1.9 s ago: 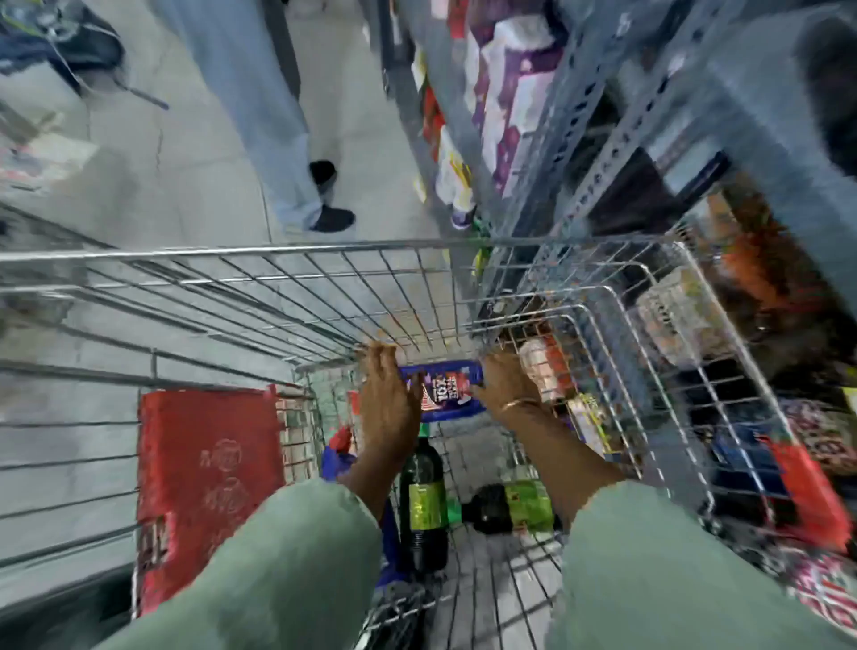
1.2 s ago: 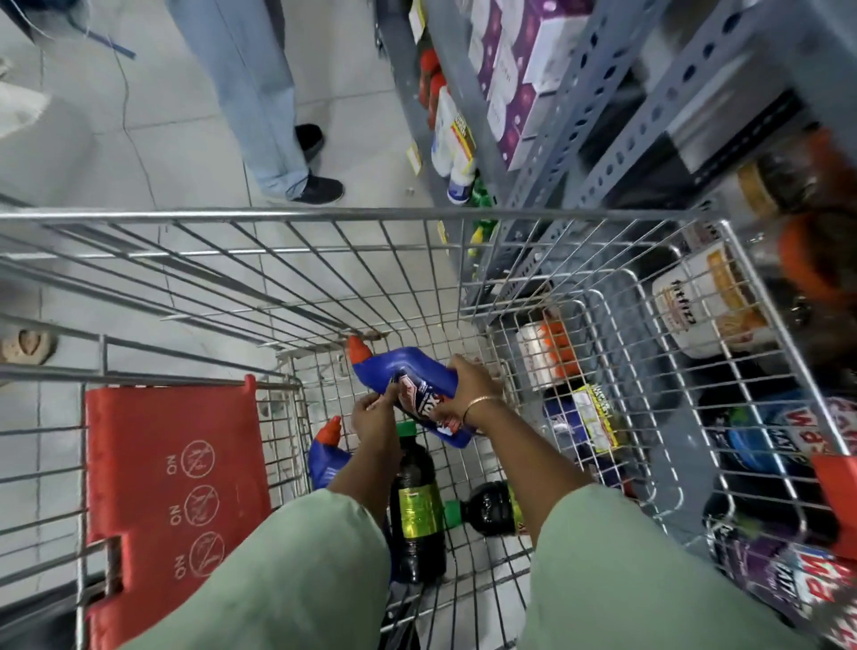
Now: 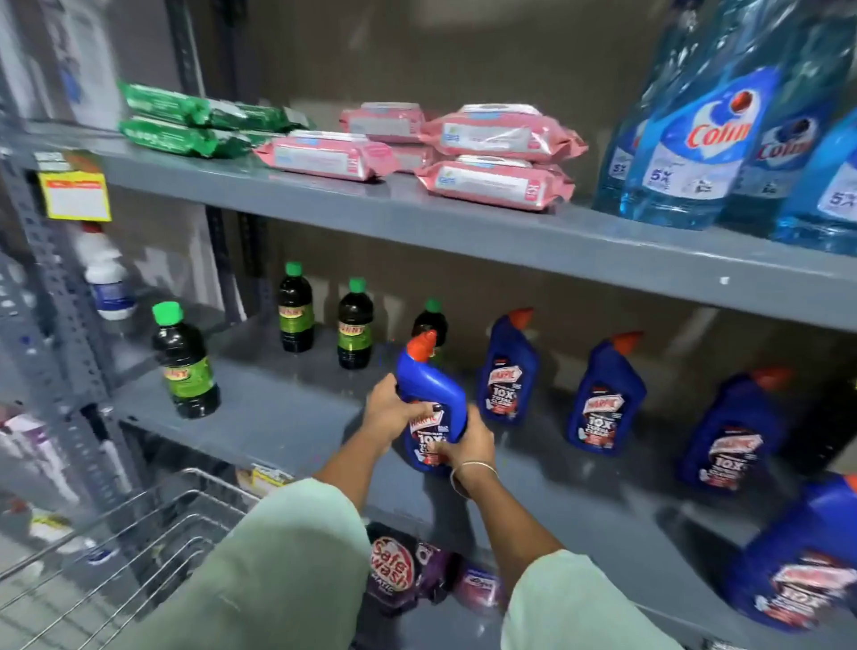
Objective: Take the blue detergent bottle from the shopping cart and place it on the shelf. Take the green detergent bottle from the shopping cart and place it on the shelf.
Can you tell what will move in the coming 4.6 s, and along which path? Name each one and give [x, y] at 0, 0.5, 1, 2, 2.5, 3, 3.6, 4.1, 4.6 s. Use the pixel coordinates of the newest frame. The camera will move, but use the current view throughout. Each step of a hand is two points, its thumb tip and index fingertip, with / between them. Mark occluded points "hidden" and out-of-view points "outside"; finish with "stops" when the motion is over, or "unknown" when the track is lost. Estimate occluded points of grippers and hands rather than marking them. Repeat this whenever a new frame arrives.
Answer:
blue Harpic bottle with orange cap: [430, 409] [466, 409] [484, 415] stops
dark bottle with green cap and label: outside outside outside outside [150, 451] [274, 388] [278, 374] [276, 381] [276, 381]
left hand: [430, 418]/[417, 389] [463, 418]/[440, 389] [158, 601]/[146, 623] outside [114, 409]/[121, 391] [259, 346]/[267, 328] [219, 354]/[220, 329] outside outside
right hand: [434, 451]/[453, 416] [449, 448]/[491, 438] [228, 532]/[230, 522] outside [122, 484]/[159, 440] [249, 407]/[281, 382] [244, 410]/[282, 394] outside outside

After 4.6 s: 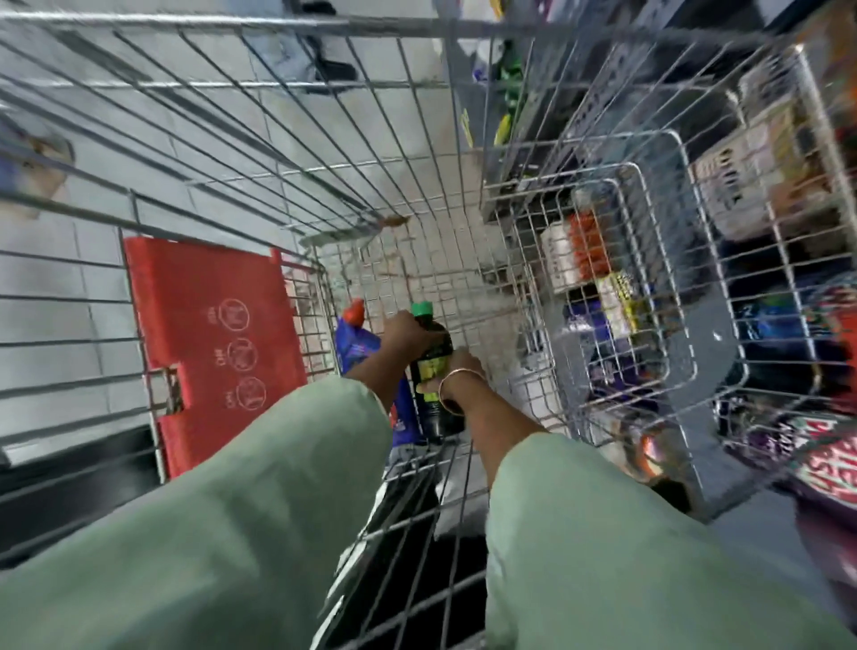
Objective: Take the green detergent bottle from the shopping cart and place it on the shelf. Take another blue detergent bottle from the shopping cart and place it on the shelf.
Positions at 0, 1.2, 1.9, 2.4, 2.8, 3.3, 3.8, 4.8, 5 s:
blue Harpic bottle with orange cap: [371, 369] hidden hidden [374, 393] [379, 385] [410, 352] [751, 300] hidden hidden

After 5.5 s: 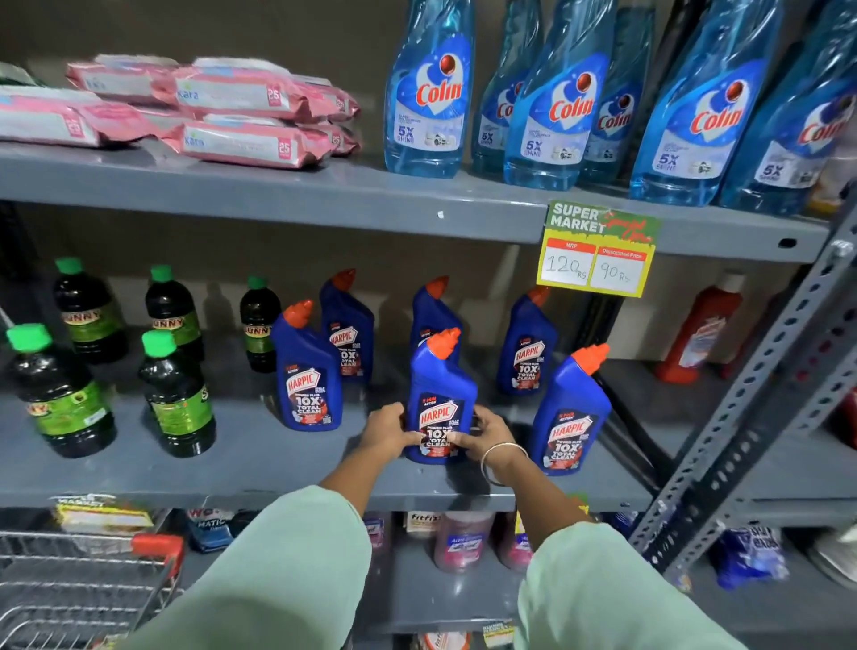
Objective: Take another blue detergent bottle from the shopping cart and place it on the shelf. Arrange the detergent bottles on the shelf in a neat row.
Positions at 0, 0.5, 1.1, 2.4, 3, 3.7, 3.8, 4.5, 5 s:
blue Harpic bottle with orange cap: [308, 375] [308, 375] [308, 375] [311, 370] [322, 409] stops
left hand: [421, 439]/[407, 423] [431, 451]/[417, 428] [421, 451]/[408, 426] [298, 417]/[290, 399] [305, 450]/[297, 438] [266, 451]/[254, 430] [216, 444]/[198, 433] [197, 408]/[160, 388] [191, 418]/[188, 391]
right hand: [449, 444]/[457, 419] [456, 450]/[463, 427] [446, 451]/[457, 430] [312, 412]/[334, 387] [335, 443]/[350, 429] [298, 469]/[318, 475] [260, 477]/[272, 480] [162, 455]/[199, 424] [175, 457]/[223, 429]

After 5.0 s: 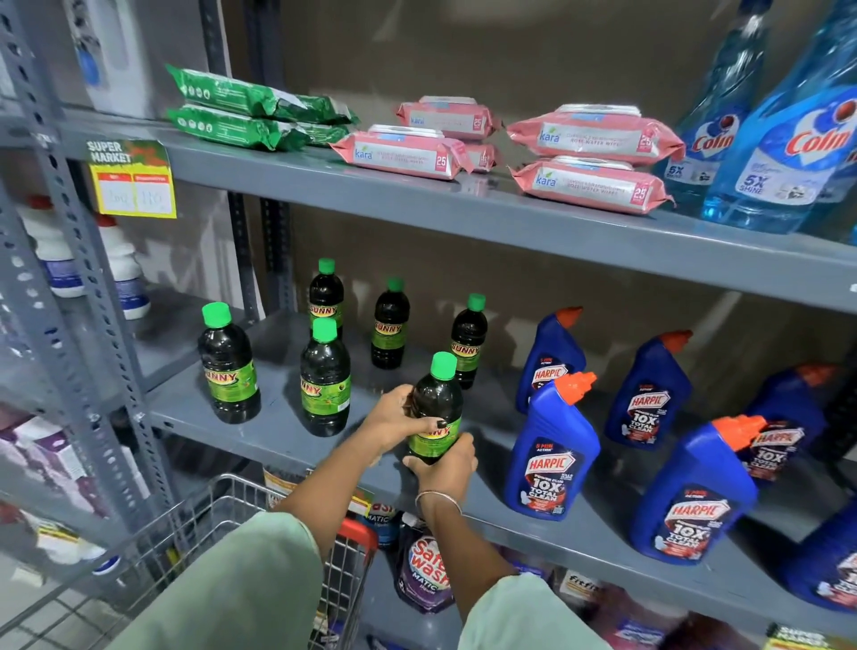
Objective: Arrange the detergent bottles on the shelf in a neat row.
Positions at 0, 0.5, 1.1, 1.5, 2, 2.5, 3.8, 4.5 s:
left hand: [431, 430]/[424, 402] [427, 423]/[421, 395] [364, 381]/[335, 367] [321, 395]/[310, 364] [328, 399]/[311, 375] [339, 436]/[309, 412] [515, 492]/[501, 458] [524, 499]/[509, 471]
right hand: [403, 461]/[442, 445] [399, 462]/[437, 444] [359, 459]/[393, 450] [303, 427]/[336, 404] [307, 433]/[338, 405] [401, 460]/[448, 449] [554, 511]/[584, 489] [553, 510]/[566, 488]

